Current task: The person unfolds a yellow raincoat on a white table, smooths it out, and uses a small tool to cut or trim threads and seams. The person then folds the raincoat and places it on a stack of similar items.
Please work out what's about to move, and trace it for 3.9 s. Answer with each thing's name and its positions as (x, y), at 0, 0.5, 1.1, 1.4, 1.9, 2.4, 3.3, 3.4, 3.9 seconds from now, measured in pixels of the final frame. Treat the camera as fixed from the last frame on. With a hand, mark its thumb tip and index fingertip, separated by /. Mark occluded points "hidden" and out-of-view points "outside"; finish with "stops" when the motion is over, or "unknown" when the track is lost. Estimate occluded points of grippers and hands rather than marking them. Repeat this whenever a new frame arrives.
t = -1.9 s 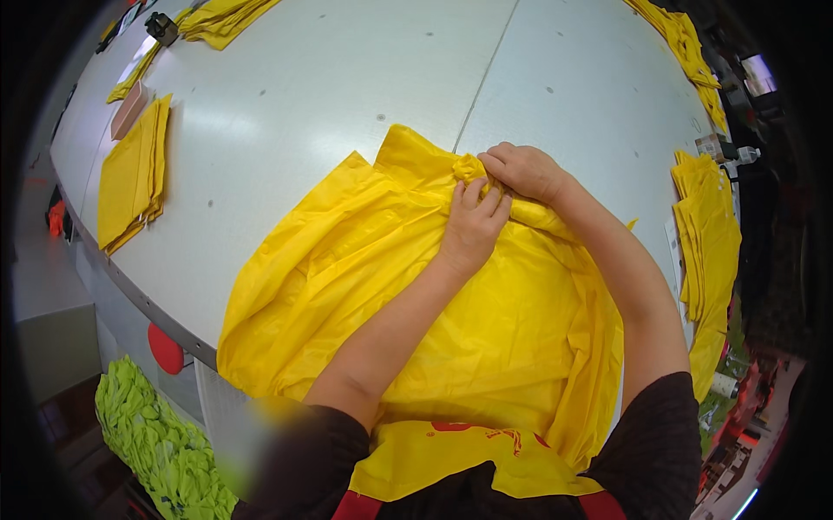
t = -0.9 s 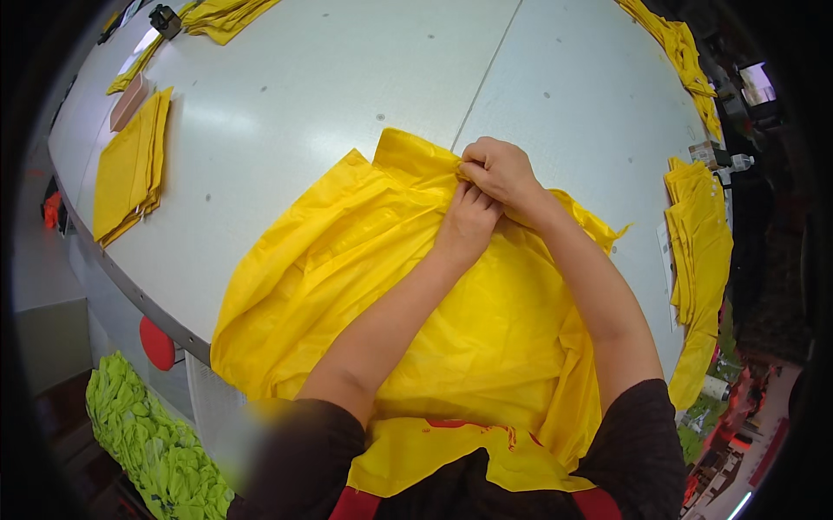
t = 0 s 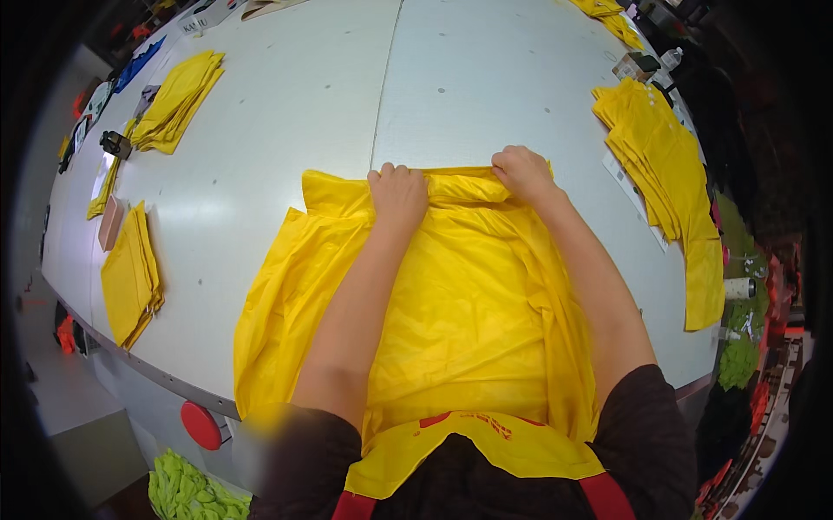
yellow raincoat: (429, 305) (436, 301) (439, 303) (445, 302) (448, 301) (446, 302) (450, 301) (451, 301) (437, 303)
left hand: (419, 184)/(413, 184) (488, 205)/(492, 195) (489, 187)/(480, 187) (500, 186)/(484, 194) (504, 195)/(483, 192) (501, 205)/(498, 195) (513, 196)/(507, 189) (515, 193)/(507, 186) (443, 191)/(437, 192)
right hand: (501, 167)/(502, 169) (496, 177)/(499, 177) (506, 173)/(505, 173) (508, 173)/(506, 174) (504, 171)/(503, 171) (506, 173)/(505, 173) (528, 196)/(525, 192) (527, 196)/(525, 192) (531, 187)/(528, 184)

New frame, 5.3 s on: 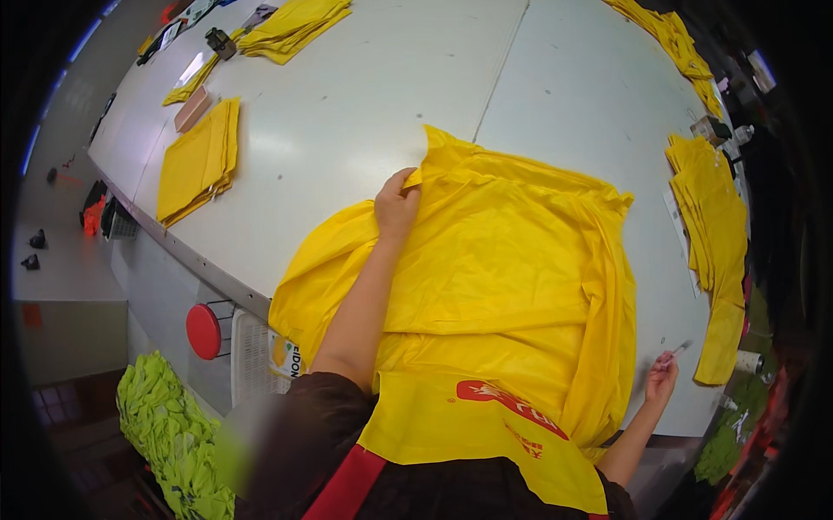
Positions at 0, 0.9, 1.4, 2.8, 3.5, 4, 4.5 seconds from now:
yellow raincoat: (475, 279) (466, 279) (467, 279) (510, 276) (527, 300) (496, 312) (458, 323)
small metal thread snips: (675, 352) (494, 200) (427, 178) (650, 299) (617, 307) (633, 294) (633, 326)
left hand: (418, 184)/(413, 172) (431, 177)/(424, 176) (440, 193)/(441, 184) (561, 155)/(561, 140) (578, 198)/(578, 191) (479, 311)/(489, 315) (394, 326)/(401, 328)
right hand: (673, 358)/(670, 352) (508, 216)/(508, 222) (459, 188)/(476, 187) (630, 299)/(633, 303) (593, 310)/(597, 312) (614, 294)/(611, 286) (614, 321)/(614, 319)

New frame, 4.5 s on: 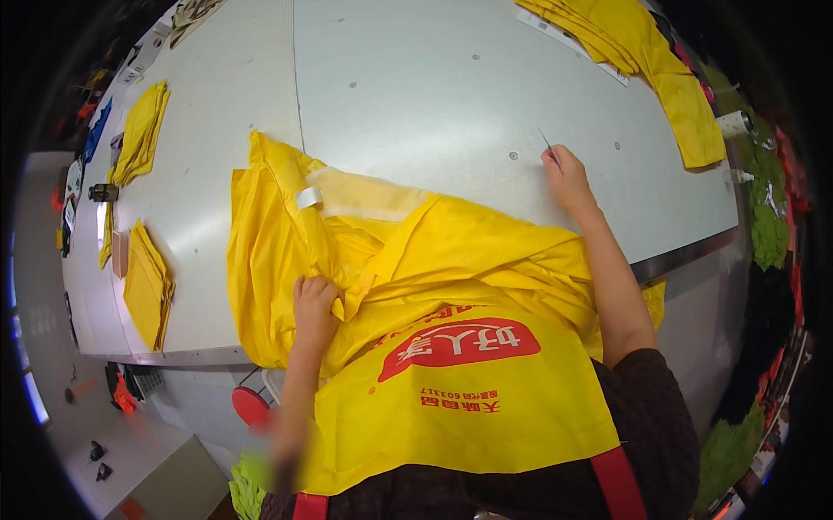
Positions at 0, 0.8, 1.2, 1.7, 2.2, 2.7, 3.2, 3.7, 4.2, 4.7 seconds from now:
yellow raincoat: (404, 260) (405, 263) (415, 273) (421, 274) (421, 281) (423, 282) (357, 279) (357, 261) (411, 316) (378, 170)
small metal thread snips: (551, 149) (492, 170) (477, 162) (504, 216) (492, 222) (512, 196) (521, 251) (527, 231) (684, 246) (591, 270)
left hand: (333, 302)/(336, 300) (441, 202)/(458, 189) (477, 205)/(479, 201) (472, 196)/(473, 200) (471, 199)/(472, 202) (462, 193)/(466, 198) (207, 451)/(207, 445) (251, 296)/(219, 298) (276, 376)/(270, 358) unknown
right hand: (542, 159)/(542, 157) (476, 185)/(485, 196) (468, 182)/(470, 191) (513, 219)/(515, 228) (503, 225)/(507, 232) (510, 207)/(516, 219) (504, 281)/(524, 258) (520, 261)/(537, 238) (649, 269)/(661, 257) unknown

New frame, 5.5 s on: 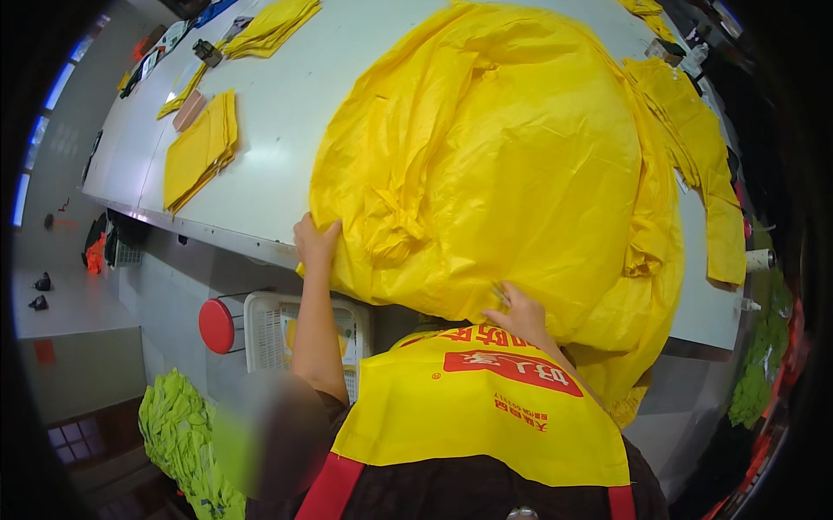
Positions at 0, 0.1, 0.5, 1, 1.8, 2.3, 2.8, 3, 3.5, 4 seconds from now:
yellow raincoat: (501, 175) (497, 179) (478, 181) (504, 178) (491, 162) (493, 153) (474, 146) stops
small metal thread snips: (502, 296) (493, 301) (504, 329) (566, 308) (515, 164) (481, 101) (475, 123) (460, 174) (482, 148) (494, 156)
left hand: (339, 222)/(310, 219) (331, 212)/(322, 220) (318, 212)/(332, 212) (349, 209)/(353, 212) (361, 143)/(358, 132) (368, 103)/(359, 106) (384, 121)/(380, 116) (384, 169)/(389, 157) (380, 172)/(385, 163) (376, 150)/(374, 145)
right hand: (488, 313)/(508, 277) (483, 319)/(494, 284) (513, 328)/(516, 325) (551, 305)/(559, 307) (621, 168)/(624, 158) (473, 105)/(479, 108) (467, 131)/(469, 129) (470, 171)/(465, 163) (478, 152)/(480, 149) (488, 160)/(492, 160)

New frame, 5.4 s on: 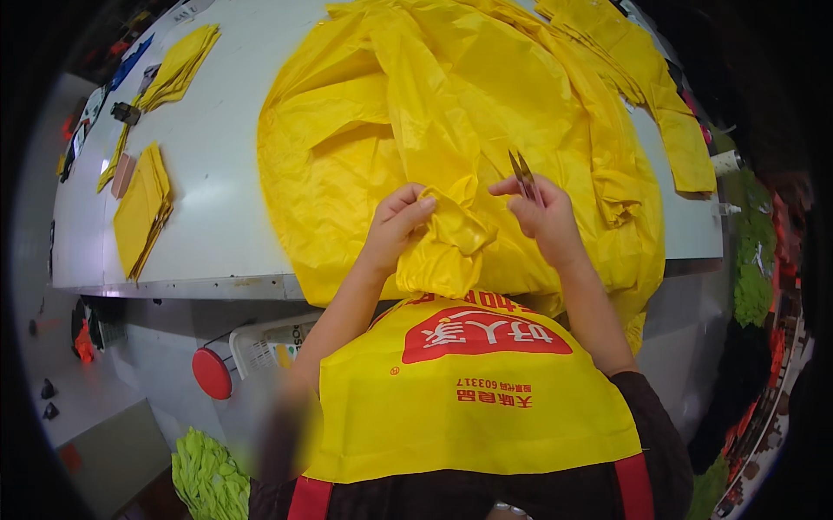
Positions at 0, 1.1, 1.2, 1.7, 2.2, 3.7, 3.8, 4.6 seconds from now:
yellow raincoat: (462, 149) (447, 164) (449, 164) (448, 166) (447, 166) (452, 175) (452, 175) (458, 130)
small metal thread snips: (525, 178) (475, 198) (481, 192) (478, 217) (493, 223) (476, 248) (476, 249) (463, 219)
left hand: (431, 199)/(434, 204) (419, 219)/(432, 225) (417, 217)/(435, 225) (428, 214)/(444, 225) (442, 245)/(432, 235) (442, 264)/(434, 260) (443, 264)/(435, 260) (419, 299)/(410, 246)
right hand: (503, 201)/(502, 190) (466, 222)/(460, 213) (466, 212)/(462, 204) (455, 225)/(460, 219) (464, 239)/(475, 225) (478, 262)/(489, 250) (478, 262)/(489, 250) (445, 222)/(451, 214)

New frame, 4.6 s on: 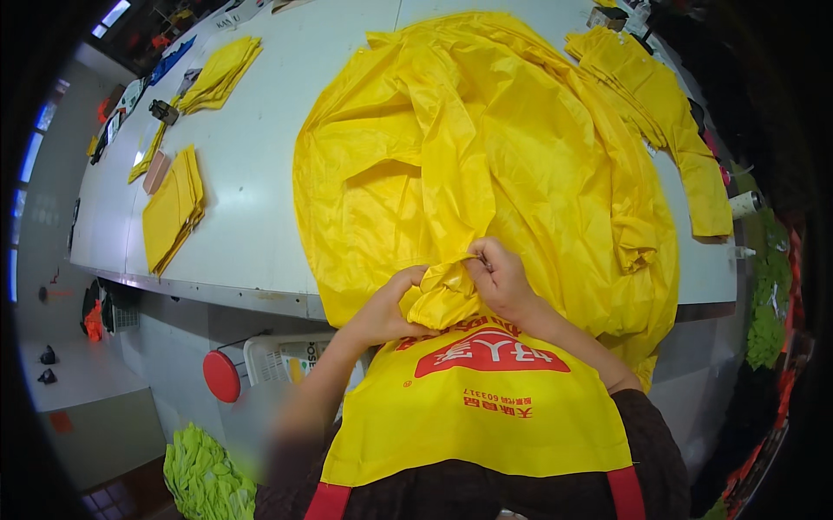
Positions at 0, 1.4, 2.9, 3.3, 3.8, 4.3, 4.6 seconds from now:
yellow raincoat: (484, 175) (525, 222) (450, 201) (464, 213) (476, 225) (470, 209) (483, 208)
small metal thread snips: (483, 261) hidden (558, 276) (643, 238) (575, 258) (581, 240) (561, 249)
left hand: (435, 332)/(432, 282) (209, 219)/(220, 208) (476, 317)/(460, 278) (473, 240)/(494, 240) (490, 245)/(523, 246) (499, 249)/(514, 250) (527, 265)/(526, 240)
right hand: (466, 262)/(472, 256) (484, 318)/(491, 315) (550, 274)/(553, 270) (620, 241)/(631, 232) (554, 257)/(552, 250) (556, 246)/(552, 241) (545, 259)/(542, 260)

